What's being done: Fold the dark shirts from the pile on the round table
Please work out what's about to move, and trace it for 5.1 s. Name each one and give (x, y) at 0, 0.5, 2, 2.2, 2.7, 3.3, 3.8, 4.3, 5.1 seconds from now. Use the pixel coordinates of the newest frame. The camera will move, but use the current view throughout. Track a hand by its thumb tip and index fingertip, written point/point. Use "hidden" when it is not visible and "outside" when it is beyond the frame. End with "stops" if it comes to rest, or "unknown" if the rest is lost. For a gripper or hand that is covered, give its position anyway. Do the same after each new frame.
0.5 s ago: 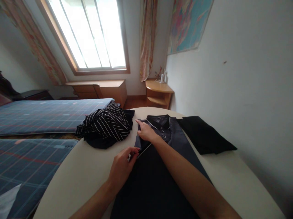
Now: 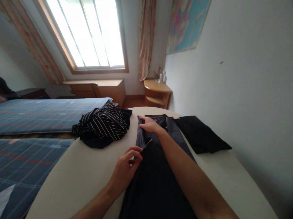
dark navy polo shirt: (158, 170) (167, 172) (164, 168) (164, 168) (164, 167) (168, 178) (161, 171) (157, 165) (160, 173)
left hand: (140, 158)/(142, 161) (159, 153)/(162, 155) (158, 157)/(153, 142) (158, 157)/(154, 142) (159, 157)/(156, 142) (158, 157)/(155, 142) (153, 148)/(151, 135) (152, 137)/(151, 127) (139, 184)/(141, 166)

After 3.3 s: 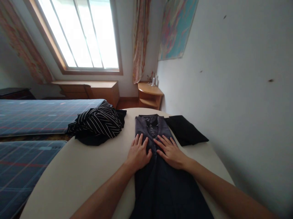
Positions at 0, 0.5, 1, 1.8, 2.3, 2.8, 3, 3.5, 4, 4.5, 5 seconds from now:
dark navy polo shirt: (158, 167) (153, 163) (149, 158) (151, 163) (151, 160) (152, 159) (153, 159) (152, 159) (152, 159) (152, 157) (151, 156)
left hand: (150, 150)/(148, 138) (146, 143)/(144, 132) (145, 134)/(144, 125) (133, 172)/(135, 158) (146, 209)/(152, 189) outside outside (152, 213)/(158, 214) (155, 210)/(155, 209) (150, 217)/(166, 191) outside/(168, 193)
right hand: (158, 150)/(153, 140) (153, 144)/(150, 135) (150, 134)/(149, 126) (151, 138)/(151, 130) (154, 142)/(150, 137) (152, 143)/(149, 139) (152, 144)/(147, 139) (150, 143)/(146, 138) (149, 143)/(146, 137) (149, 143)/(147, 135) (148, 131)/(147, 128)

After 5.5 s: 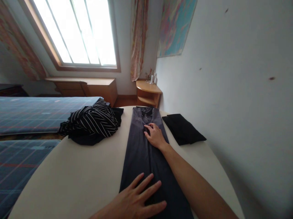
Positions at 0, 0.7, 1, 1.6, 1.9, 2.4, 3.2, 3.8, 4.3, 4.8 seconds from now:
dark navy polo shirt: (148, 154) (149, 164) (149, 166) (151, 169) (150, 168) (150, 167) (151, 170) (150, 155) (149, 148) (150, 178)
left hand: (147, 214)/(166, 203) outside/(162, 187) outside/(155, 204) outside outside outside outside (134, 147)/(138, 143) (135, 148)/(139, 139) (130, 183)/(140, 166)
right hand: (145, 132)/(145, 126) (152, 168)/(149, 153) outside/(153, 194) outside outside outside outside (169, 151)/(165, 149) (161, 147)/(159, 143) (166, 184)/(162, 174)

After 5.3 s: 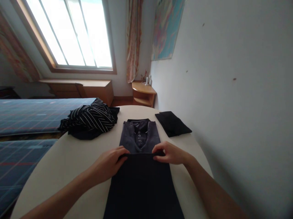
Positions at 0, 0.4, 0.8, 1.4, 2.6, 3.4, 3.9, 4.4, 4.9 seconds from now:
dark navy polo shirt: (142, 167) (142, 156) (142, 168) (142, 168) (142, 162) (142, 161) (142, 161) (142, 159) (142, 156)
left hand: (126, 156)/(130, 157) (129, 139)/(131, 138) (129, 151)/(131, 151) (124, 132)/(126, 130) (131, 131)/(131, 130) (134, 139)/(131, 138) (127, 145)/(128, 141) (125, 144)/(125, 144) (127, 128)/(130, 129)
right hand: (154, 159)/(153, 157) (151, 138)/(149, 136) (154, 153)/(153, 150) (153, 144)/(151, 141) (159, 130)/(155, 130) (152, 138)/(154, 139) (154, 143)/(154, 143) (156, 143)/(154, 143) (160, 128)/(159, 127)

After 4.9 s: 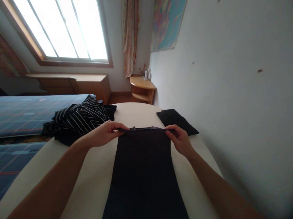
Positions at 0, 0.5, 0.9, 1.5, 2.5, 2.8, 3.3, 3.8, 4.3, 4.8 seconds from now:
left hand: (125, 134)/(129, 134) (126, 143)/(124, 143) (130, 142)/(136, 132) (134, 147)/(140, 134) (129, 171)/(134, 164) (142, 159)/(138, 150) (132, 150)/(135, 148) (132, 151)/(135, 152) (132, 150)/(133, 149) (139, 168)/(138, 163)
right hand: (165, 132)/(163, 131) (157, 148)/(153, 141) (154, 142)/(153, 140) (149, 148)/(151, 141) (161, 164)/(149, 149) (157, 165)/(150, 159) (146, 154)/(140, 152) (141, 150)/(139, 151) (146, 158)/(146, 156) (150, 169)/(150, 163)

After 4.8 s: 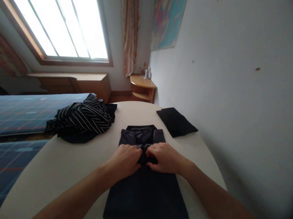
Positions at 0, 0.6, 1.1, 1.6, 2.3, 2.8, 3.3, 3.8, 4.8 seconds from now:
dark navy polo shirt: (144, 170) (144, 171) (145, 171) (145, 171) (145, 171) (145, 169) (144, 166) (143, 164) (144, 159)
left hand: (139, 163)/(138, 159) (141, 160)/(139, 158) (138, 164)/(140, 166) (137, 170)/(140, 166) (131, 157)/(137, 156) (128, 134)/(133, 134) (128, 126)/(129, 124) (128, 126)/(126, 123) (126, 126)/(127, 124)
right hand: (150, 165)/(150, 159) (156, 165)/(155, 164) (157, 167)/(155, 166) (154, 175)/(153, 166) (156, 156)/(154, 156) (161, 135)/(155, 132) (159, 126)/(157, 123) (159, 126)/(159, 120) (158, 129)/(156, 124)

